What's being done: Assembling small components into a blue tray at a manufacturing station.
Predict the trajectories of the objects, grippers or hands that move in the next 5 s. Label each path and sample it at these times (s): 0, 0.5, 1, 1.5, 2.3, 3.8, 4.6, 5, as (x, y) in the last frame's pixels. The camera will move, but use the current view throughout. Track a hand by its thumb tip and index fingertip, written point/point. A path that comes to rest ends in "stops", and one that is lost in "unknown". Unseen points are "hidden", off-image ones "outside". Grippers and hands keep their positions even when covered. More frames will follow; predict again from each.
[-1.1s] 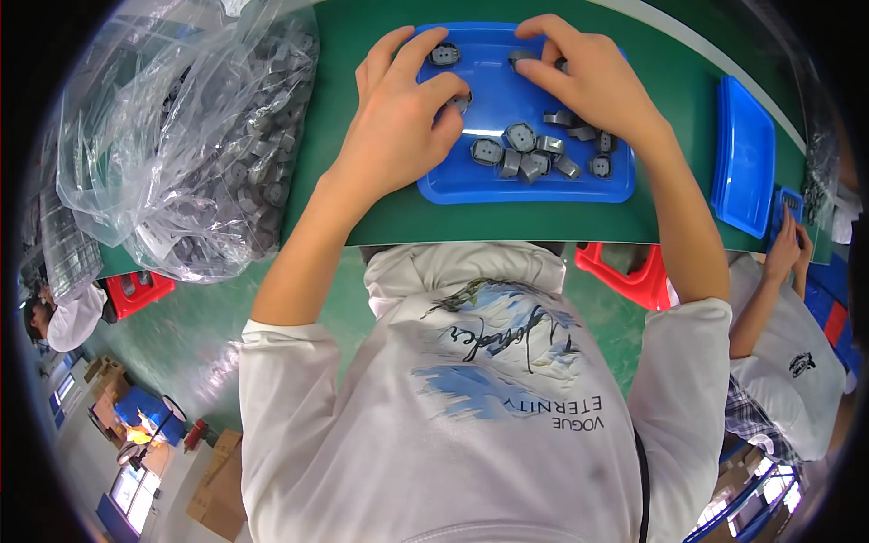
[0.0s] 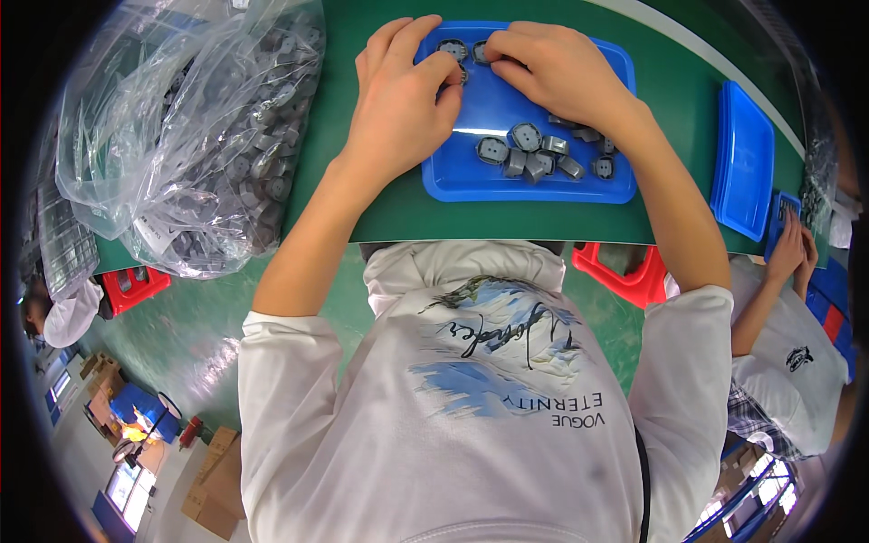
small gray plastic component: (460, 75) (454, 78) (447, 59) (458, 75) (449, 76) hidden hidden hidden
small gray plastic component: hidden (558, 52) (545, 65) (533, 79) (511, 54) hidden (513, 54) (513, 54)
small gray plastic component: (559, 121) (559, 121) (559, 121) (559, 121) (559, 121) (559, 121) (559, 121) (567, 104)
small gray plastic component: (525, 137) (525, 137) (525, 137) (525, 137) (525, 137) (525, 137) (544, 118) (542, 114)
left hand: (449, 86)/(449, 81) (460, 94)/(456, 66) (474, 70)/(474, 47) (453, 90)/(450, 71) (455, 82)/(447, 66) (520, 98)/(526, 87) (532, 107)/(521, 94) (530, 122)/(522, 104)
right hand: (498, 65)/(496, 56) (532, 62)/(521, 43) (543, 90)/(540, 71) (542, 99)/(538, 71) (524, 70)/(522, 55) (550, 74)/(540, 57) (581, 92)/(574, 72) (575, 112)/(562, 87)

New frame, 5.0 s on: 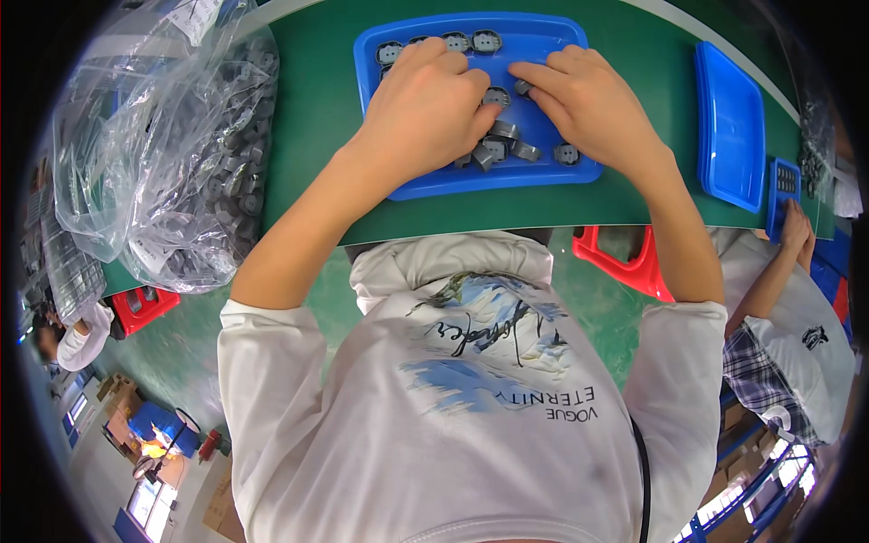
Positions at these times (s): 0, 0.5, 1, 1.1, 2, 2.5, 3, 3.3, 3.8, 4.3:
small gray plastic component: (523, 86) (535, 59) (549, 47) (550, 45) (545, 43) (545, 43) (545, 43) hidden hidden hidden
small gray plastic component: (496, 99) (516, 96) (516, 77) (516, 74) (516, 40) (516, 40) (516, 40) (516, 40) hidden hidden
small gray plastic component: hidden (545, 122) (545, 122) (545, 122) (541, 124) (521, 94) hidden hidden hidden hidden
small gray plastic component: (459, 139) (459, 139) (459, 139) (459, 139) (468, 128) (469, 105) (454, 97) (449, 88) (434, 71) (430, 66)
small gray plastic component: (504, 130) (504, 130) (504, 130) (504, 130) (504, 130) (492, 112) (470, 92) (490, 93) (463, 68) (454, 70)
left hand: (488, 110)/(478, 92) (504, 104)/(499, 97) (528, 64)/(523, 61) (528, 58)/(521, 56) (459, 120)/(474, 104) (449, 117)/(456, 102) (441, 111)/(446, 100) (438, 102)/(445, 91) (420, 85)/(428, 77) (416, 78)/(421, 71)
right hand: (536, 93)/(520, 69) (549, 71)/(546, 54) (572, 61)/(566, 47) (570, 59)/(564, 45) (551, 120)/(540, 99) (512, 97)/(515, 79) (483, 110)/(471, 86) (494, 104)/(486, 83) (484, 90)/(481, 85) (472, 77)/(468, 70)

